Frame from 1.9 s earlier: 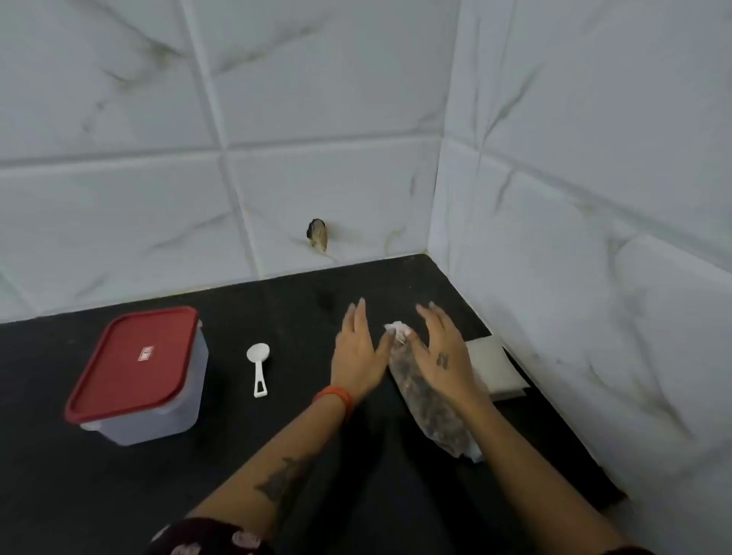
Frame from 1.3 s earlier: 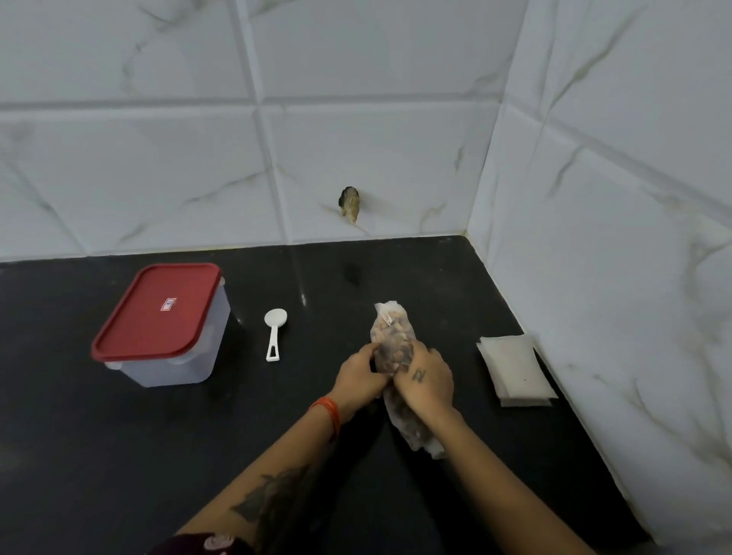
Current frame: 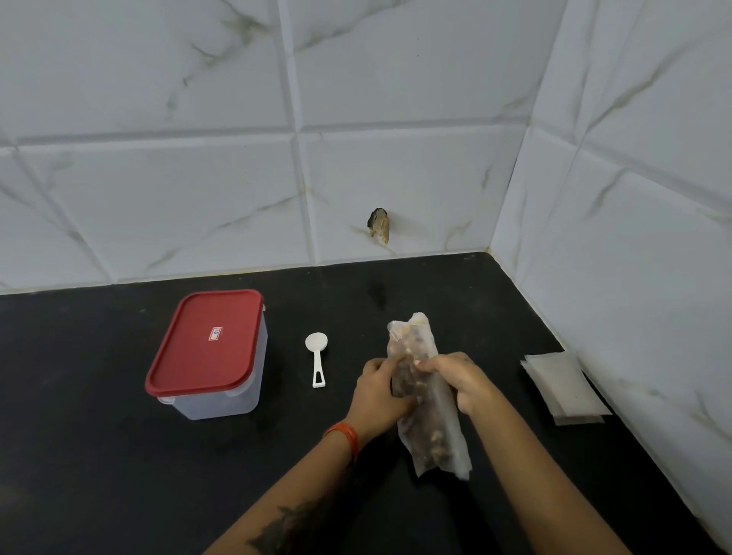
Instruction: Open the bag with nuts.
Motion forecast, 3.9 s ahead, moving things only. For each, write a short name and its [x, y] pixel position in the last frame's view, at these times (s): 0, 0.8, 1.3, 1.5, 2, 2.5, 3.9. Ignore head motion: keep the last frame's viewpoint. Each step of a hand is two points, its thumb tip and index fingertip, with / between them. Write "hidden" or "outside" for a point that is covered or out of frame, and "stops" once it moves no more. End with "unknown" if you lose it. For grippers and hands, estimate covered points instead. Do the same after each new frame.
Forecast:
large zip bag of nuts: [427, 398] [420, 387] [407, 384] [404, 385] [403, 381] [403, 375] [412, 373]
left hand: [420, 397]/[407, 350] [403, 342]/[391, 319] [405, 308]/[403, 310] [397, 306]/[381, 287] [394, 293]/[385, 286] [391, 288]/[399, 288] [392, 264]/[401, 271]
right hand: [409, 370]/[418, 371] [413, 319]/[411, 319] [413, 308]/[406, 304] [413, 313]/[405, 303] [400, 298]/[390, 286] [388, 262]/[398, 271] [396, 265]/[398, 272]

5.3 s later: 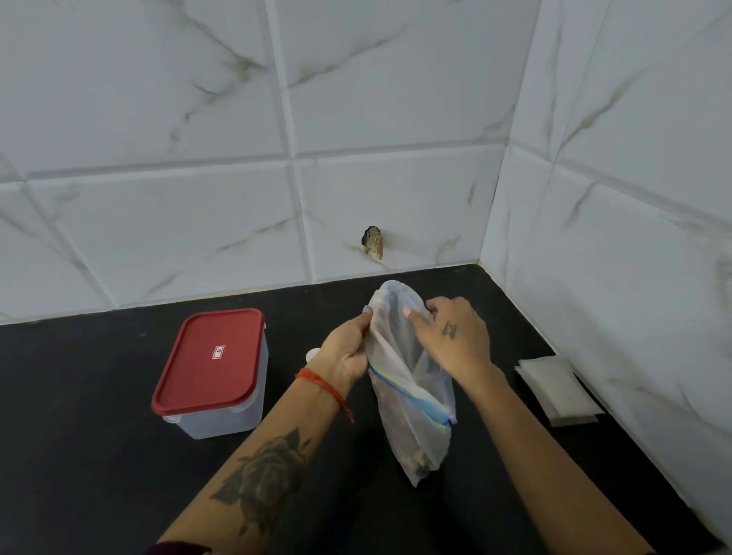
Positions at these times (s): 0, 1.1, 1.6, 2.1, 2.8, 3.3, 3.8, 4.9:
large zip bag of nuts: [409, 383] [403, 385] [404, 385] [398, 380] [387, 381] [397, 376] [398, 383] [408, 393]
left hand: [378, 309]/[391, 313] [402, 356]/[394, 365] [395, 390]/[405, 363] [389, 411]/[394, 394] [385, 408]/[384, 403] [386, 421]/[406, 413] [368, 378]/[378, 376] [380, 313]/[371, 296]
right hand: [409, 302]/[422, 312] [418, 366]/[416, 366] [415, 376]/[424, 402] [424, 398]/[424, 389] [420, 410]/[411, 406] [422, 422]/[410, 416] [435, 380]/[433, 380] [428, 331]/[422, 350]

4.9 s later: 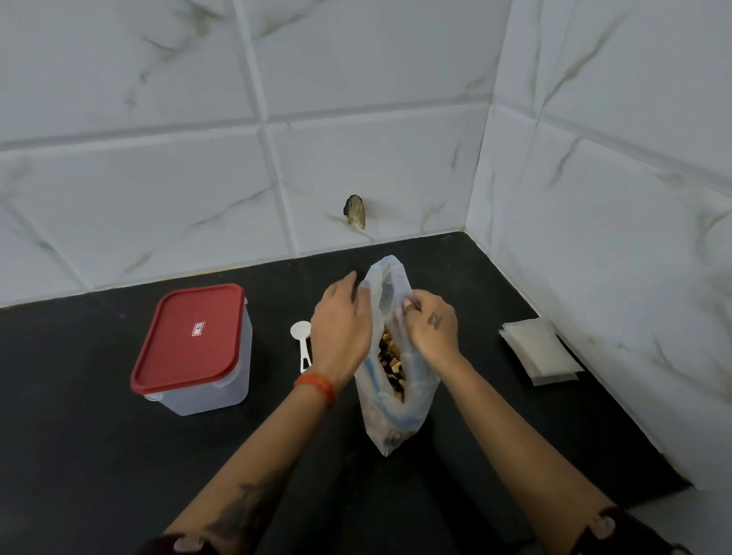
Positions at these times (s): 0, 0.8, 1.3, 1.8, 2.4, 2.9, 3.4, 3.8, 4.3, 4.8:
left hand: [360, 281]/[351, 265] [366, 286]/[375, 290] [380, 278]/[378, 288] [386, 282]/[373, 292] [364, 302]/[371, 323] [364, 333]/[378, 329] [375, 350]/[383, 360] [362, 361]/[377, 363] [373, 374]/[383, 370] [376, 381]/[388, 380]
right hand: [411, 299]/[405, 318] [388, 277]/[383, 270] [392, 281]/[385, 285] [397, 284]/[395, 286] [402, 326]/[414, 342] [415, 333]/[405, 322] [413, 361]/[408, 363] [420, 366]/[415, 368] [417, 387]/[415, 364] [408, 400]/[406, 394]

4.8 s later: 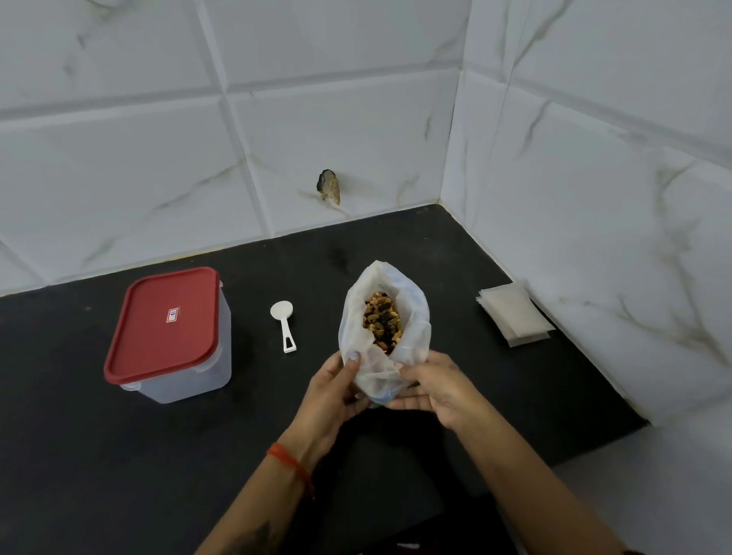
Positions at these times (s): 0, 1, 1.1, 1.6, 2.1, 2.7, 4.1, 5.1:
large zip bag of nuts: [384, 331] [389, 330] [388, 328] [392, 323] [389, 334] [394, 336] [394, 350] [393, 349]
left hand: [360, 352]/[371, 351] [370, 346]/[380, 363] [388, 358]/[386, 367] [382, 375]/[378, 358] [380, 386]/[368, 363] [354, 304]/[362, 311] [358, 281]/[362, 292] [346, 298]/[355, 308]
right hand: [392, 368]/[390, 363] [403, 369]/[398, 359] [403, 369]/[395, 361] [411, 342]/[422, 338] [429, 356]/[420, 351] [421, 300]/[412, 295] [383, 285]/[377, 284] [407, 298]/[407, 301]

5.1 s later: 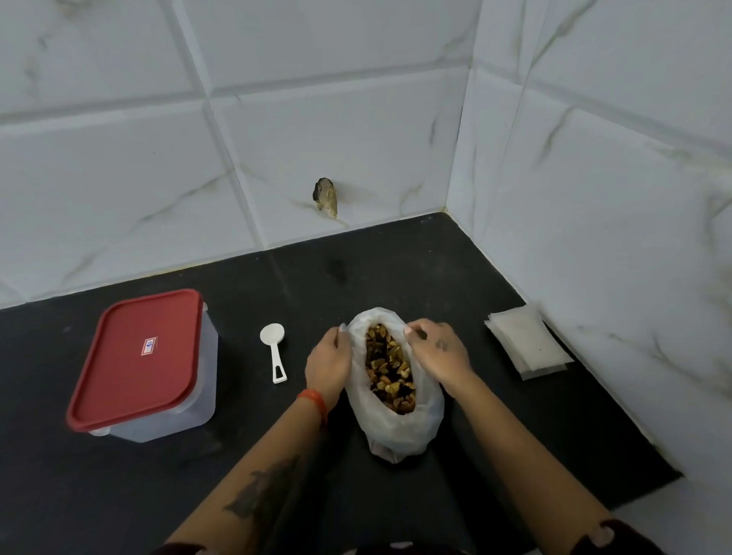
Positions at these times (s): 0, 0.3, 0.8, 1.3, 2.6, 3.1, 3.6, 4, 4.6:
large zip bag of nuts: [392, 381] [392, 382] [393, 377] [392, 373] [397, 379] [400, 377] [397, 377] [395, 379] [418, 376]
left hand: [342, 324]/[351, 333] [362, 369]/[359, 369] [354, 371]/[348, 378] [371, 413]/[380, 399] [385, 390]/[369, 387] [368, 383]/[357, 382] [351, 379]/[358, 368] [386, 393]/[362, 358] [430, 428]/[383, 357]
right hand: [409, 325]/[409, 326] [423, 364]/[422, 376] [423, 366]/[440, 365] [425, 423]/[421, 398] [429, 388]/[425, 406] [429, 361]/[440, 359] [433, 362]/[423, 353] [419, 375]/[435, 341] [441, 387]/[451, 346]

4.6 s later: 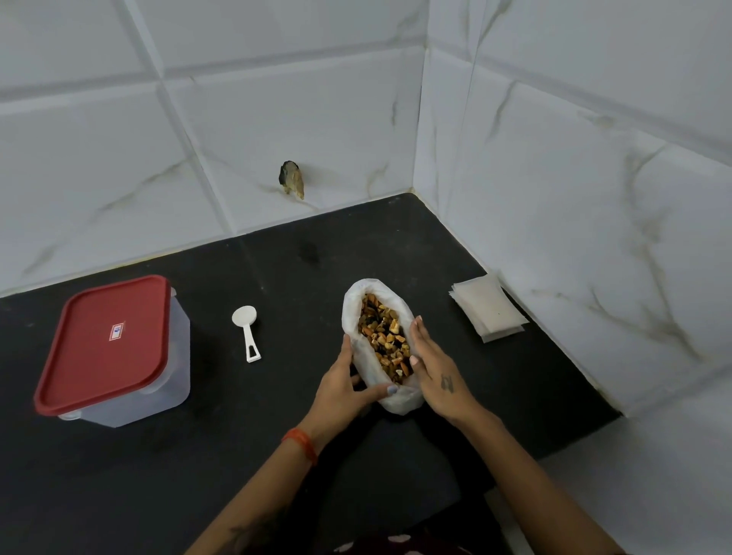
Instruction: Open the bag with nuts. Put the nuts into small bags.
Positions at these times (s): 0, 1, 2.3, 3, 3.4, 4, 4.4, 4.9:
large zip bag of nuts: [383, 342] [414, 332] stops
white plastic measuring spoon: [247, 330] [247, 330] [247, 330] [247, 330] [247, 330] [248, 329] [323, 306] [421, 338]
small clear zip pouch: hidden [485, 301] [410, 297] [327, 376] [332, 381] stops
left hand: [396, 390]/[352, 330] [467, 307]/[457, 279] [402, 315]/[394, 292] [327, 396]/[314, 375] [267, 358]/[248, 339] [246, 349]/[249, 333] [322, 327]/[324, 313] [427, 352]/[425, 338]
right hand: [407, 353]/[415, 314] [500, 297]/[495, 276] [429, 306]/[429, 280] [346, 386]/[340, 372] [291, 348]/[290, 319] [253, 347]/[254, 321] [329, 332]/[329, 301] [428, 359]/[424, 337]

